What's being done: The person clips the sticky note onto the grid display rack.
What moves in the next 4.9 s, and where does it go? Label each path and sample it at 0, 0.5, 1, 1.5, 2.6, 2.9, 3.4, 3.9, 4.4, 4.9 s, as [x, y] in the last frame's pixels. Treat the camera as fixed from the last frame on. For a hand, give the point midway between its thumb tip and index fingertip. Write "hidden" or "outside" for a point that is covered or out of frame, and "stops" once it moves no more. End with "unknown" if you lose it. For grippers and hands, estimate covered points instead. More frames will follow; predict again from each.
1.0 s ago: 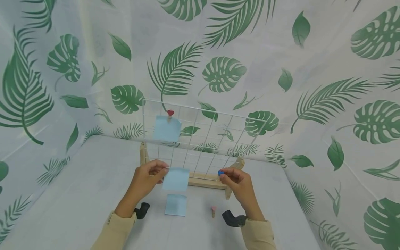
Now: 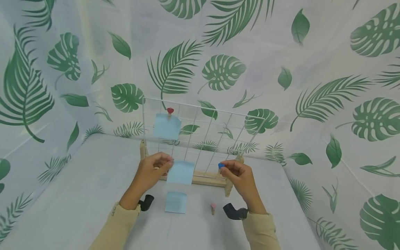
light blue sticky note: [181, 172] [184, 168] [185, 163] [186, 158] [191, 148] [193, 146] [193, 142] [194, 141] [195, 139] [195, 137]
blue heart clothespin: [221, 167] [221, 164] [218, 164] [219, 159] [219, 148] [218, 146] [216, 141] [215, 137] [213, 134] [210, 131]
left hand: [180, 162] [182, 157] [183, 153] [185, 148] [190, 137] [191, 135] [191, 132] [192, 131] [194, 128] [194, 126]
right hand: [227, 167] [228, 164] [225, 163] [226, 159] [226, 147] [225, 145] [224, 139] [223, 135] [221, 132] [218, 130]

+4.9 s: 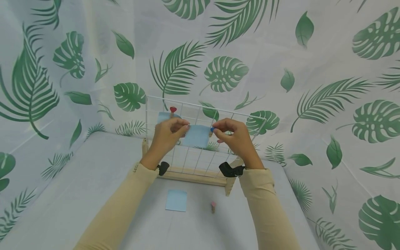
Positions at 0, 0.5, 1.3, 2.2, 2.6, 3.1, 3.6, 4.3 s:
blue heart clothespin: [212, 131] [210, 126] [207, 119] stops
left hand: [196, 126] [198, 123] [199, 121] [199, 123] [197, 124] [198, 129] [197, 139] [195, 148]
right hand: [220, 130] [219, 125] [215, 117] [218, 119] [220, 120] [219, 129] [219, 138] [224, 149]

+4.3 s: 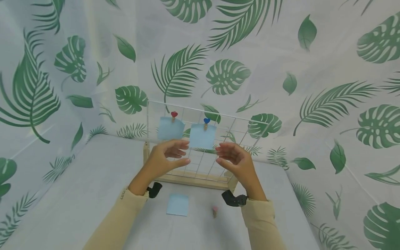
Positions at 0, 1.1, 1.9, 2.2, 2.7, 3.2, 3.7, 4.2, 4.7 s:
left hand: [196, 152] [192, 169] [187, 177] [187, 179] [186, 183] [185, 186] [185, 189] [184, 191] [183, 193]
right hand: [225, 154] [225, 173] [229, 185] [229, 187] [228, 190] [228, 193] [228, 197] [228, 200] [226, 204]

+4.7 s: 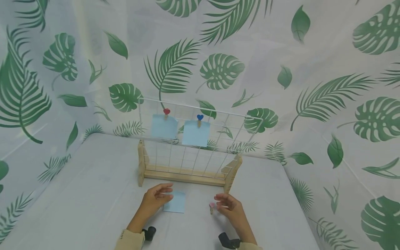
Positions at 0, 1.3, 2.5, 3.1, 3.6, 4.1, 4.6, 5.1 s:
light blue sticky note: [174, 202] [174, 202] [176, 203] [176, 204] [177, 201] [179, 200] [183, 197] [186, 198]
pink heart clothespin: [211, 208] [212, 207] [212, 208] [215, 205] [218, 202] [221, 199] [224, 195] [226, 195]
right hand: [223, 200] [218, 205] [220, 205] [222, 202] [224, 199] [227, 196] [230, 192] [232, 191]

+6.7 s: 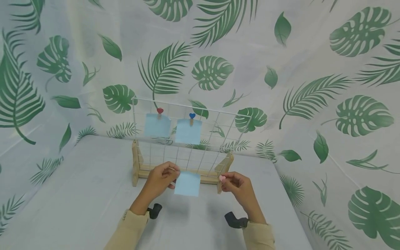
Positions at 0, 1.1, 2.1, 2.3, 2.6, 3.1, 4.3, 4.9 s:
light blue sticky note: [188, 184] [193, 175] [199, 168] [201, 166] [203, 161] [207, 156] [214, 147] [217, 142]
pink heart clothespin: [222, 181] [230, 171] [234, 167] [234, 165] [235, 162] [235, 158] [234, 147] [234, 142]
left hand: [187, 171] [192, 163] [198, 156] [199, 154] [202, 149] [205, 143] [213, 135] [215, 131]
right hand: [227, 178] [235, 170] [240, 164] [240, 163] [241, 159] [241, 156] [241, 147] [241, 139]

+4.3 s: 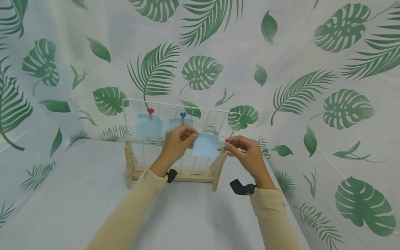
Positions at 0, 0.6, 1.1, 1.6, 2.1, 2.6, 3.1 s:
light blue sticky note: [206, 145] [208, 140] [210, 138] [212, 136] [212, 134] stops
pink heart clothespin: [225, 145] [224, 140] [223, 135] [222, 130] [220, 126] [216, 121] [215, 120]
left hand: [204, 134] [206, 130] [208, 128] [211, 126] stops
right hand: [231, 144] [231, 137] [231, 132] [230, 128] [229, 124] [225, 119] [223, 118]

